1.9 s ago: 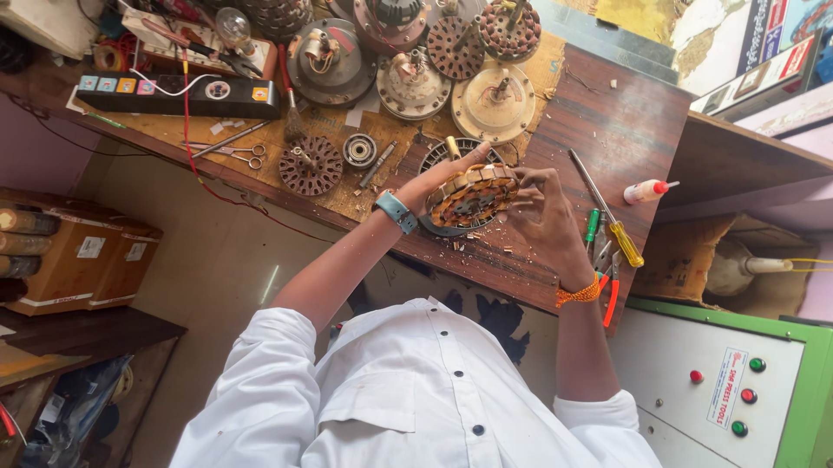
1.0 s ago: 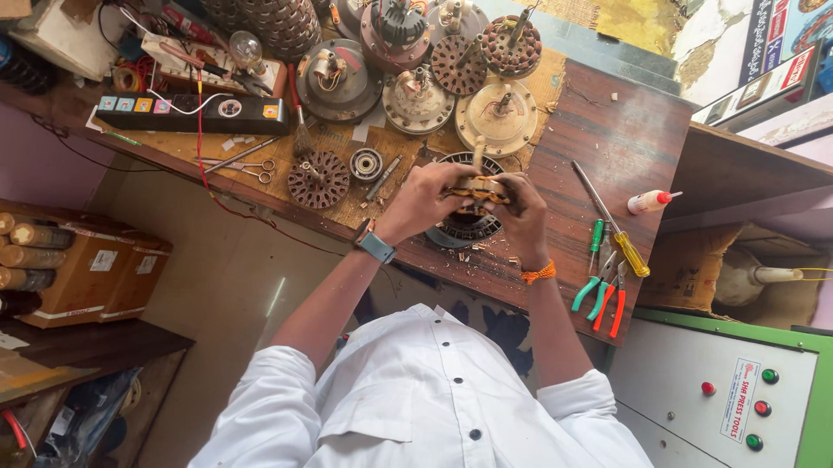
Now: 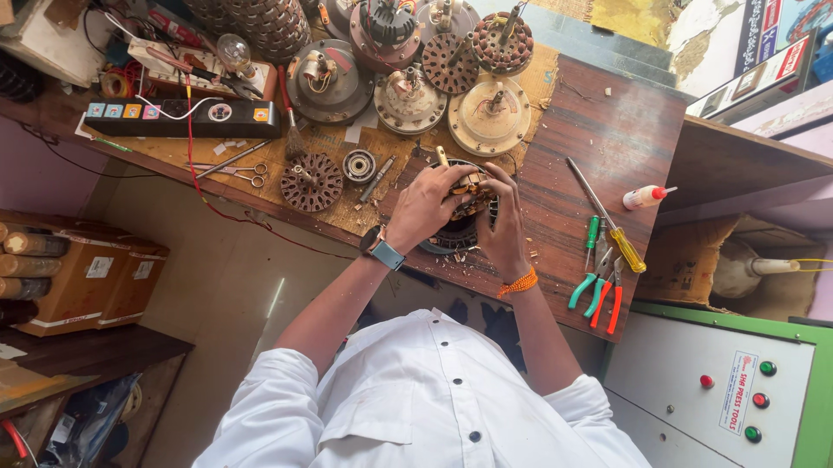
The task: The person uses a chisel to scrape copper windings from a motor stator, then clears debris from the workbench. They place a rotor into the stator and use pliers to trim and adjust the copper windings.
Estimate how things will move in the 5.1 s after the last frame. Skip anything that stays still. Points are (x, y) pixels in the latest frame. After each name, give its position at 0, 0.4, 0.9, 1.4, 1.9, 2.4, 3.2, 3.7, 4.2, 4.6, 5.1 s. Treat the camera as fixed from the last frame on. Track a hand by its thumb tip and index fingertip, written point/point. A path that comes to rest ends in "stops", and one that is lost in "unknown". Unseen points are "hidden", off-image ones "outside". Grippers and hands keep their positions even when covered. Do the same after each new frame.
copper-wound motor stator with shaft: (465, 192) (458, 193) (459, 192) (456, 194) (455, 195) (455, 196) (454, 195) (452, 196) (463, 226) (464, 228) (465, 216)
left hand: (468, 198)/(475, 165) (456, 205)/(452, 171) (459, 202)/(458, 156) (457, 201)/(455, 173) (452, 197)/(448, 172) (452, 203)/(440, 175) (444, 199)/(436, 181) (437, 207)/(433, 182) (442, 262)/(461, 241) (441, 229)/(439, 215) (465, 219)/(461, 207)
right hand: (481, 203)/(484, 179) (490, 203)/(497, 182) (498, 209)/(498, 190) (477, 209)/(479, 184) (474, 214)/(480, 187) (523, 228)/(526, 206) (518, 240)/(515, 224) (521, 249)/(513, 241) (515, 251)/(507, 244) (506, 256)/(498, 246) (610, 289)/(613, 281)

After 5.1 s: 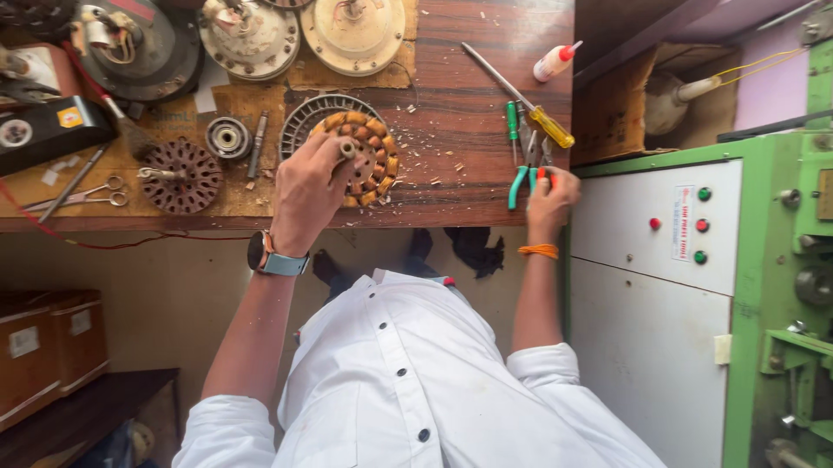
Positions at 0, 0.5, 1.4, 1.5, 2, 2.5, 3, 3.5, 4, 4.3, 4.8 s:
copper-wound motor stator with shaft: (354, 159) (346, 145) (343, 139) (354, 130) (350, 118) (350, 118) (355, 119) (352, 128) (354, 129) (357, 127) (340, 129)
red-handled cutting pliers: (544, 169) (546, 174) (549, 156) (543, 152) (458, 161) (413, 186) (384, 189) (370, 191) (376, 188) (378, 189) (377, 199)
left hand: (359, 160)/(349, 148) (347, 140)/(345, 120) (310, 116)/(302, 105) (318, 99)/(318, 88) (433, 162)/(459, 168) (376, 174)/(366, 158) (374, 86)/(357, 71) (373, 103)/(361, 87) (375, 103)/(364, 85) (382, 106)/(369, 84) (365, 268)/(365, 259)
right hand: (545, 171)/(546, 162) (553, 181)/(570, 148) (569, 170)/(553, 156) (563, 161)/(541, 161) (477, 163)/(464, 166) (443, 193)/(438, 169) (422, 192)/(407, 176) (410, 197)/(394, 185) (407, 196)/(407, 182) (412, 194)/(412, 177) (421, 214)/(412, 194)

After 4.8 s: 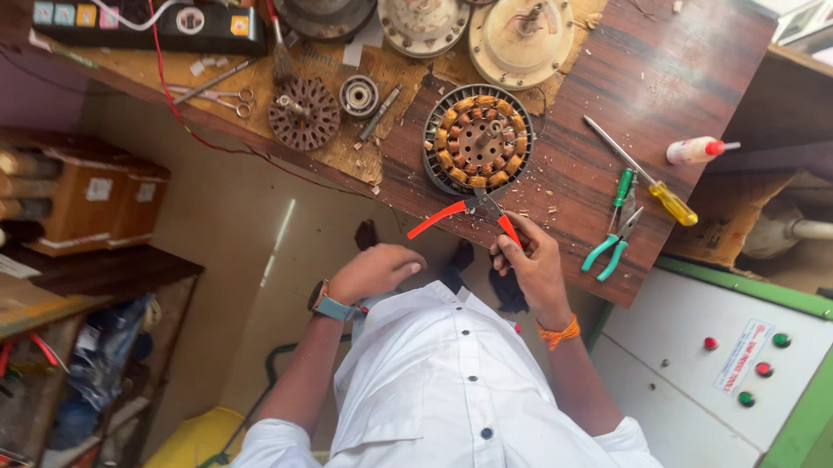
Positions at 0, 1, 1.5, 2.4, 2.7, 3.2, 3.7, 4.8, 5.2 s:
copper-wound motor stator with shaft: (480, 140) (480, 140) (480, 140) (466, 118) stops
red-handled cutting pliers: (475, 211) (467, 210) (470, 212) (517, 205) (510, 192) (478, 194) (466, 191) (467, 180) (470, 190)
left hand: (425, 263)/(427, 254) (438, 227)/(427, 233) (433, 196)/(431, 165) (453, 154)/(458, 138) (476, 200)/(502, 200) (457, 198)/(441, 203) (462, 124)/(455, 85) (457, 104)/(460, 72) (447, 239)/(447, 244)
right hand: (502, 239)/(499, 216) (475, 219)/(438, 217) (453, 221)/(449, 231) (532, 218)/(532, 201) (530, 203)/(526, 185) (505, 210)/(504, 190) (498, 210)/(491, 193) (486, 199)/(487, 188) (486, 202)/(479, 187)

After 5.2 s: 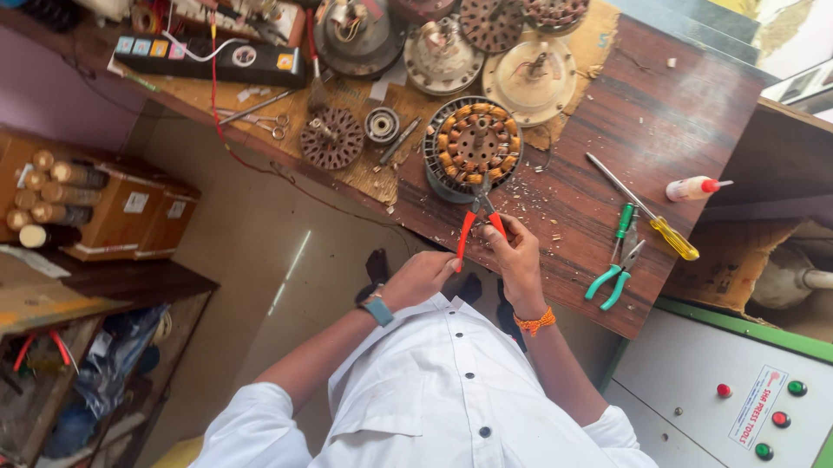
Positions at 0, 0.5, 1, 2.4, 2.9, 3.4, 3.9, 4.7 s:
red-handled cutting pliers: (479, 217) (476, 226) (501, 223) (476, 220) (480, 202) (476, 197) (481, 200) (487, 222)
left hand: (455, 263)/(454, 269) (436, 214)/(438, 207) (480, 203)/(482, 173) (456, 175)/(450, 143) (474, 168)/(469, 132) (465, 164)/(468, 129) (436, 230)/(439, 224) (447, 212)/(445, 202)
right hand: (493, 228)/(487, 215) (469, 243)/(455, 239) (497, 228)/(507, 222) (508, 230)/(496, 232) (505, 215)/(493, 220) (502, 203)/(497, 206) (502, 223)/(503, 199) (474, 220)/(468, 224)

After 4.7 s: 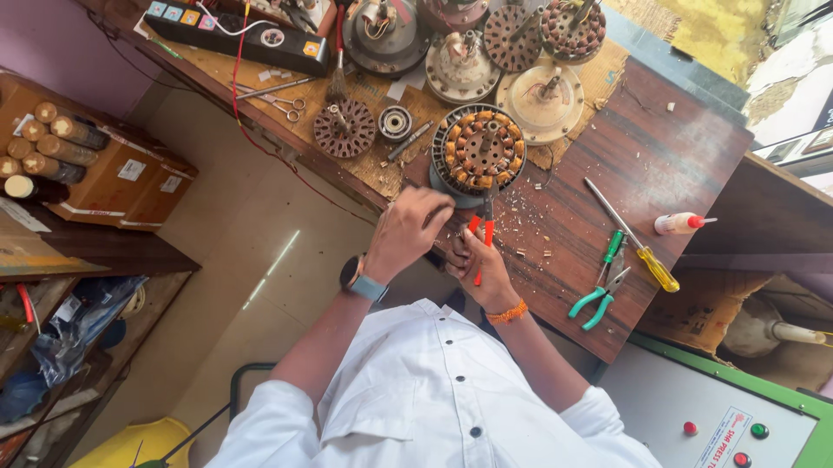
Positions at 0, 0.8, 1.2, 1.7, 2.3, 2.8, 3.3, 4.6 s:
red-handled cutting pliers: (483, 230) (516, 251) (508, 227) (478, 217) (472, 203) (462, 198) (456, 201) (474, 219)
left hand: (448, 212)/(446, 202) (460, 173)/(464, 164) (481, 217)/(504, 244) (449, 178)/(444, 170) (510, 136)/(501, 110) (489, 138)/(506, 127) (425, 207)/(419, 200) (452, 190)/(463, 166)
right hand: (471, 226)/(464, 230) (518, 258)/(519, 252) (518, 229)/(515, 210) (507, 236)/(501, 219) (498, 216)/(496, 203) (485, 207)/(483, 201) (473, 222)/(466, 213) (471, 227)/(473, 224)

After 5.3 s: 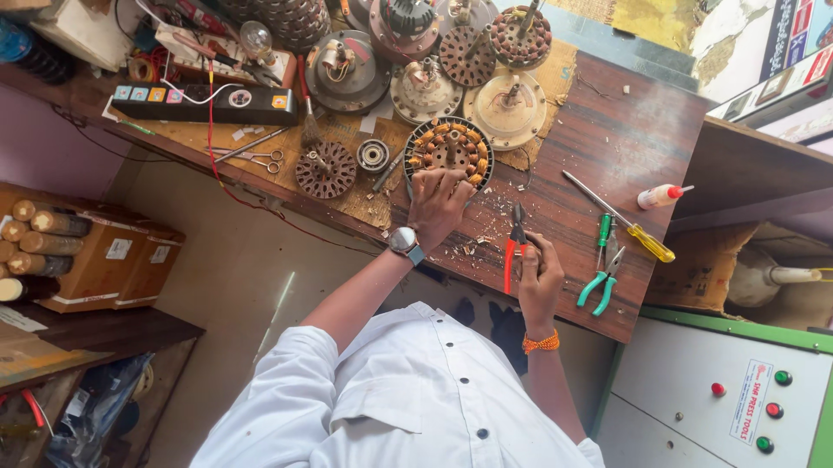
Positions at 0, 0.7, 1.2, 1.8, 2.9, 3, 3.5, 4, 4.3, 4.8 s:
red-handled cutting pliers: (517, 241) (502, 226) (463, 221) (455, 222) (454, 217) (455, 219) (461, 231) (462, 234) (474, 226) (511, 244)
left hand: (477, 191)/(469, 187) (493, 229)/(483, 260) (452, 165)/(441, 110) (472, 154)/(473, 134) (443, 157)/(427, 136) (420, 199)/(408, 183) (432, 280)/(430, 281) (423, 242)/(425, 220) (446, 213)/(449, 179) (440, 186)/(444, 178)
right hand: (529, 247)/(524, 236) (514, 236)/(511, 221) (491, 231)/(483, 226) (475, 223)/(470, 233) (485, 231)/(467, 233) (484, 234)/(468, 237) (473, 235)/(439, 237) (446, 235)/(446, 237) (473, 236)/(474, 225) (520, 248)/(508, 249)

